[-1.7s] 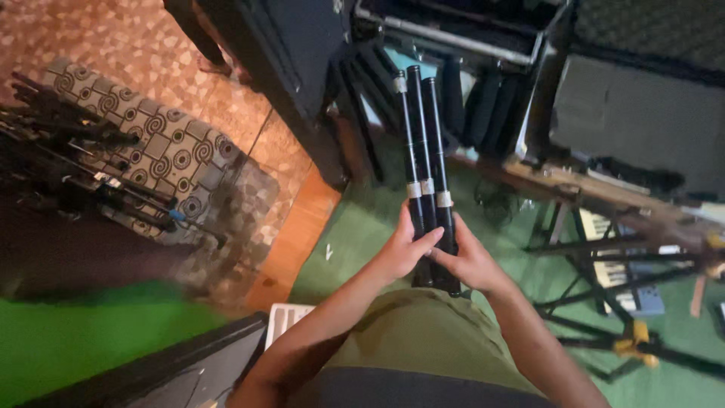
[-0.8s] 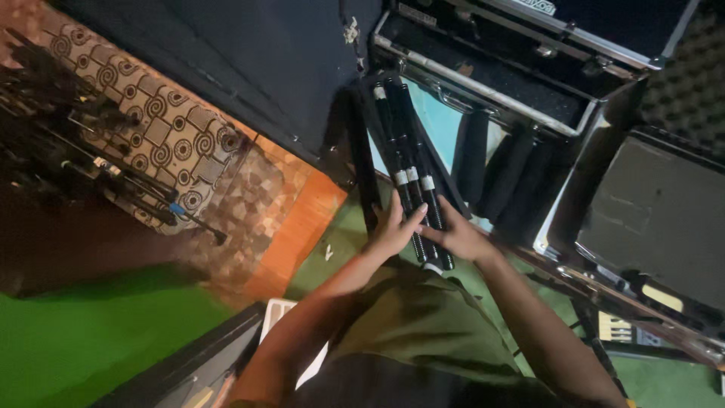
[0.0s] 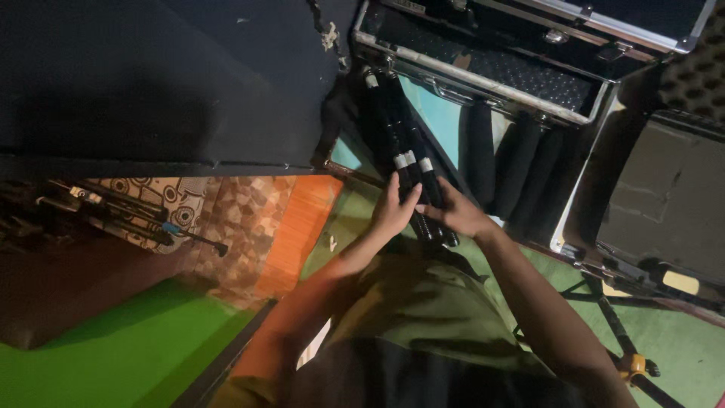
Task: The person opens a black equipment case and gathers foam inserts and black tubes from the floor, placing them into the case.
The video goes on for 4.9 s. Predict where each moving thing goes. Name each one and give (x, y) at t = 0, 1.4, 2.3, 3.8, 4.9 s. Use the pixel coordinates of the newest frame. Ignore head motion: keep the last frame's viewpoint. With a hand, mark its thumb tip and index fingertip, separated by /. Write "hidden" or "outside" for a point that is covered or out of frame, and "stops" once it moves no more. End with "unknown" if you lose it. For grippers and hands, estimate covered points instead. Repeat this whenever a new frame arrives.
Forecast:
bundle of three black tubes: (409, 159) (422, 160) (430, 136) (447, 112) (448, 113)
long black slotted foam insert: (365, 170) (365, 170) (365, 170) (365, 170) (387, 173)
left hand: (420, 188)/(404, 169) (423, 183)/(424, 181) (435, 124)/(441, 124) (455, 128)/(438, 134) (395, 187)/(401, 167)
right hand: (418, 207)/(421, 184) (437, 204)/(437, 179) (479, 162)/(484, 141) (502, 143)/(523, 111) (435, 214)/(451, 192)

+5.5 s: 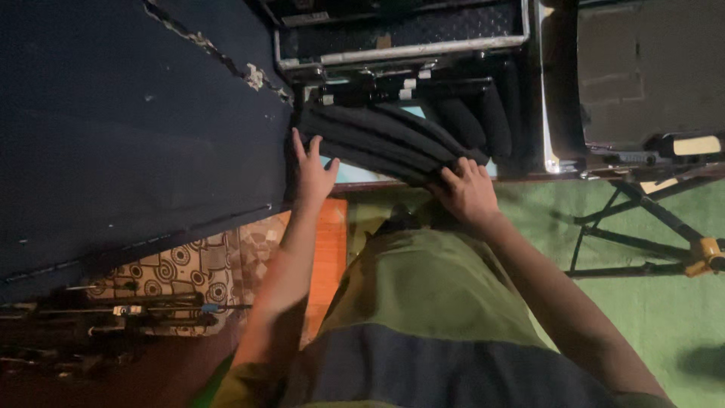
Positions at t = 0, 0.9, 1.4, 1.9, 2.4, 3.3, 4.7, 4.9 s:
long black slotted foam insert: (376, 159) (383, 173) (512, 150) outside outside outside outside outside
long black slotted foam insert: (385, 142) (391, 152) (388, 168) stops
long black slotted foam insert: (399, 128) (402, 136) (439, 132) stops
left hand: (339, 159)/(321, 135) (319, 136)/(306, 133) (315, 127)/(301, 121) (413, 100)/(403, 89) (584, 83)/(566, 78) (683, 24)/(690, 9) outside outside
right hand: (433, 188)/(443, 174) (448, 205)/(467, 183) (537, 186)/(555, 175) (720, 146)/outside outside outside outside outside

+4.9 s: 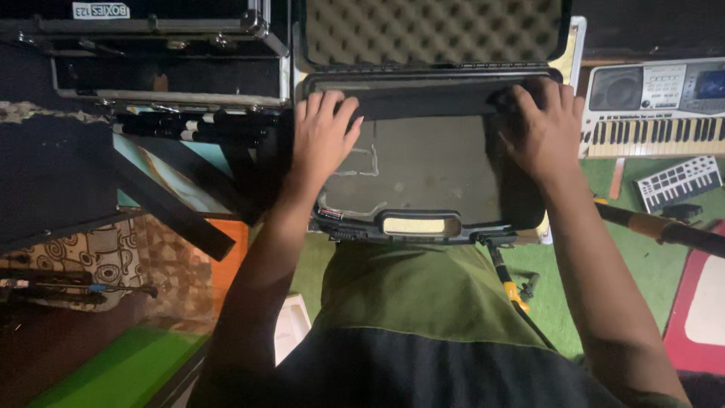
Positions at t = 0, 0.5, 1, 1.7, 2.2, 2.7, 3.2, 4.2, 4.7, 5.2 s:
left hand: (362, 121)/(355, 102) (339, 104)/(345, 90) (354, 113)/(347, 88) (376, 113)/(371, 90) (377, 123)/(371, 95) (369, 113)/(370, 95) (326, 100)/(290, 73) (335, 102)/(312, 76) (355, 122)/(348, 123) (336, 117)/(324, 119)
right hand: (504, 131)/(518, 94) (519, 113)/(522, 94) (526, 124)/(527, 93) (493, 124)/(493, 95) (483, 129)/(492, 93) (487, 129)/(493, 95) (524, 103)/(542, 77) (510, 111)/(531, 88) (488, 131)/(500, 114) (492, 127)/(503, 120)

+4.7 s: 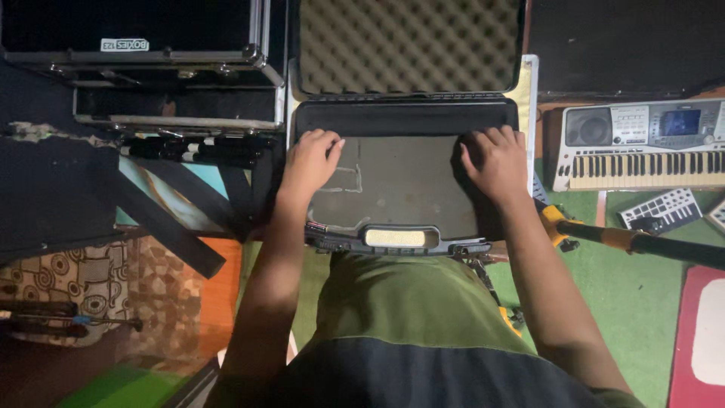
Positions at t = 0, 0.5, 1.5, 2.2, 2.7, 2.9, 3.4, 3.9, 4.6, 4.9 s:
long black slotted foam insert: (406, 119) (408, 116) (407, 120) (407, 120) (417, 117) (426, 70) stops
left hand: (344, 141)/(338, 143) (327, 137)/(317, 138) (354, 151)/(340, 113) (360, 154)/(347, 114) (359, 156)/(342, 113) (320, 172)/(281, 127) (64, 390)/outside outside outside (51, 202)/(34, 177)
right hand: (465, 150)/(476, 135) (469, 147)/(479, 141) (474, 150)/(487, 121) (475, 145)/(486, 118) (474, 151)/(496, 109) (453, 156)/(470, 116) (222, 276)/(211, 243) (105, 338)/(91, 300) (66, 213)/(52, 178) (106, 196)/(106, 171)

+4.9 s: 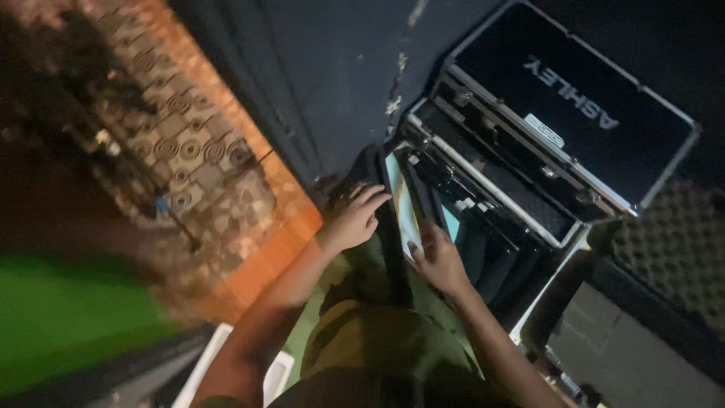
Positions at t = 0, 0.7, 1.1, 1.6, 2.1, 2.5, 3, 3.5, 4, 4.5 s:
long black slotted foam insert: (387, 227) (379, 193) (391, 197) (445, 255) (553, 393) outside outside outside (682, 384) (680, 376)
left hand: (374, 216)/(386, 195) (369, 193)/(390, 186) (375, 191)/(390, 172) (394, 216)/(425, 184) (530, 347)/(542, 327) (614, 406)/outside (639, 365)/(659, 358) (640, 333)/(654, 321) (633, 322)/(635, 310) (628, 326)/(630, 314)
right hand: (411, 245)/(422, 226) (367, 240)/(398, 221) (392, 239)/(425, 225) (462, 328)/(499, 313) outside outside outside outside outside outside

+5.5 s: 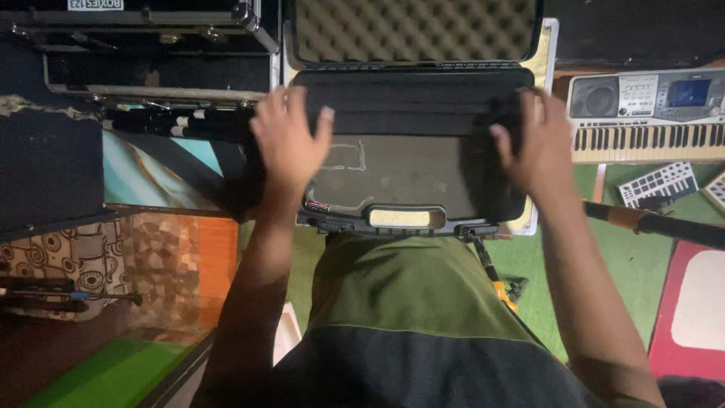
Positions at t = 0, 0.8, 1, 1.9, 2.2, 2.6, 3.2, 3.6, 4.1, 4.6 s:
long black slotted foam insert: (412, 120) (427, 112) (425, 115) (426, 111) (424, 103) stops
left hand: (326, 116)/(300, 92) (403, 130)/(404, 89) (403, 132)/(402, 89) (430, 121)/(431, 81) (377, 157)/(342, 101) (128, 340)/(29, 338) outside outside outside outside
right hand: (498, 131)/(526, 92) (449, 139)/(467, 93) (449, 138)/(464, 93) (444, 134)/(466, 86) (448, 148)/(461, 98) (293, 243)/(272, 201) (98, 344)/(88, 303) (81, 283)/(71, 243) (37, 210)/(28, 168) outside

